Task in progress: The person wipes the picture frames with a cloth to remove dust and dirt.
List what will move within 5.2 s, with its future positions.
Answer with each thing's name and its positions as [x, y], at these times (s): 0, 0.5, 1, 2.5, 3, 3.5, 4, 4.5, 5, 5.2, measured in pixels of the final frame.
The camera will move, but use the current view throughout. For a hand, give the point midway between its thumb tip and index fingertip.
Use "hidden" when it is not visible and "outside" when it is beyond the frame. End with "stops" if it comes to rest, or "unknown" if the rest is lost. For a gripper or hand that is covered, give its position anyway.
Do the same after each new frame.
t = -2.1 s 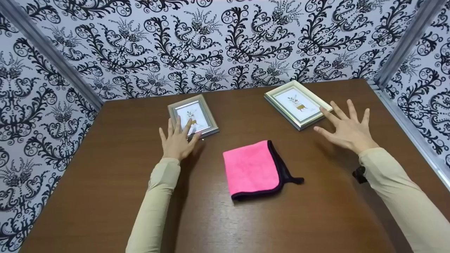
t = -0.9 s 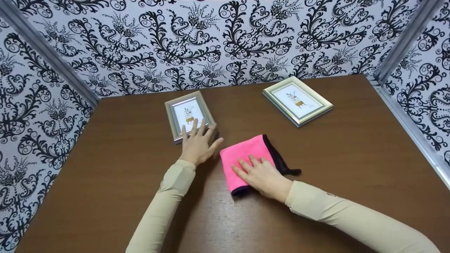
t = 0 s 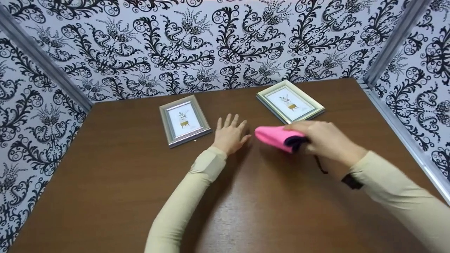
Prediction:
pink cloth with black trim: [281, 138] [314, 110] [342, 93] [289, 104] [263, 113] [255, 126] [260, 131] [255, 127] [251, 125] [251, 126]
pale gold picture frame: [290, 103] [290, 103] [289, 104] [274, 129] [271, 146] [269, 157] stops
left hand: [250, 130] [278, 126] [300, 125] [271, 152] [266, 172] [263, 186] [264, 187] [264, 186] stops
right hand: [296, 138] [327, 114] [359, 99] [300, 103] [274, 111] [257, 131] [261, 139] [258, 135] [252, 137] [249, 136]

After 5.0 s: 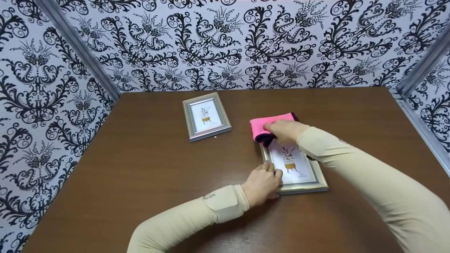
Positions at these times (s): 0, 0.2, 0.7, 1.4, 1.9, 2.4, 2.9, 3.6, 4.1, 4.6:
pink cloth with black trim: [273, 127] [272, 127] [293, 123] [285, 125] [270, 128] [301, 123] [280, 126] [274, 132] [307, 135] [274, 136]
right hand: [273, 139] [270, 138] [290, 132] [278, 136] [268, 136] [297, 132] [274, 136] [276, 142] [301, 143] [271, 147]

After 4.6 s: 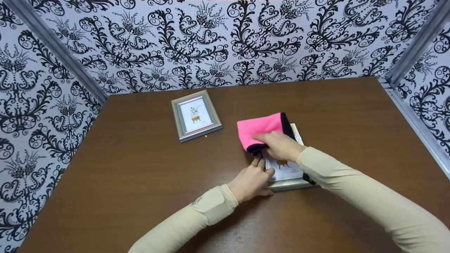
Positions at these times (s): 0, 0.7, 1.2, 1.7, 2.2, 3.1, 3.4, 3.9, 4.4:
pink cloth with black trim: [264, 132] [294, 130] [267, 131] [290, 127] [300, 123] [314, 158] [310, 148] [297, 122] [307, 144]
right hand: [261, 144] [290, 144] [265, 144] [289, 136] [299, 124] [315, 162] [311, 150] [299, 121] [308, 147]

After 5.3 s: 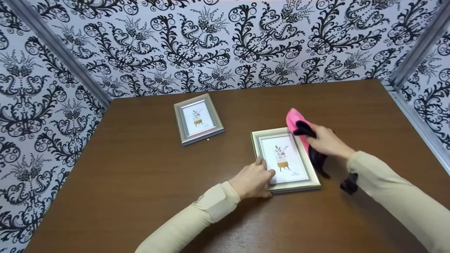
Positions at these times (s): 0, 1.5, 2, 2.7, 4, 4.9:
pink cloth with black trim: [303, 133] [316, 167] [305, 138] [308, 150] [300, 131] [275, 137]
right hand: [305, 133] [321, 180] [306, 147] [312, 161] [300, 140] [270, 150]

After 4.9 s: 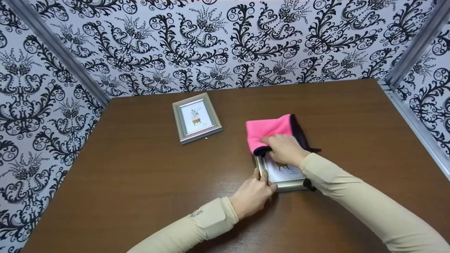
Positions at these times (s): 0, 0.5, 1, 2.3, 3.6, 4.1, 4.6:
pink cloth with black trim: [273, 135] [280, 137] [292, 140] [303, 148] [305, 156] [303, 158] [285, 157]
left hand: [270, 192] [270, 192] [269, 189] [271, 188] [269, 191] [254, 136] [256, 133]
right hand: [268, 148] [280, 149] [287, 155] [298, 161] [301, 170] [299, 171] [284, 173]

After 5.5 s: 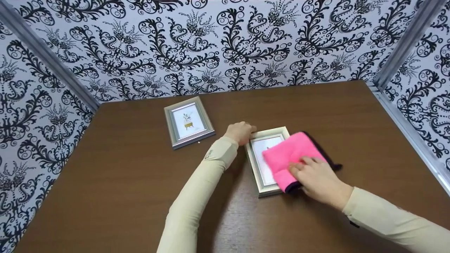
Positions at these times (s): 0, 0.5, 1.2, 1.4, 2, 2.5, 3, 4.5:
pink cloth with black trim: [295, 160] [280, 169] [288, 172] [305, 171] [274, 179] [270, 207] [319, 188] [273, 178]
right hand: [295, 176] [279, 187] [295, 186] [308, 186] [274, 194] [275, 217] [323, 203] [271, 188]

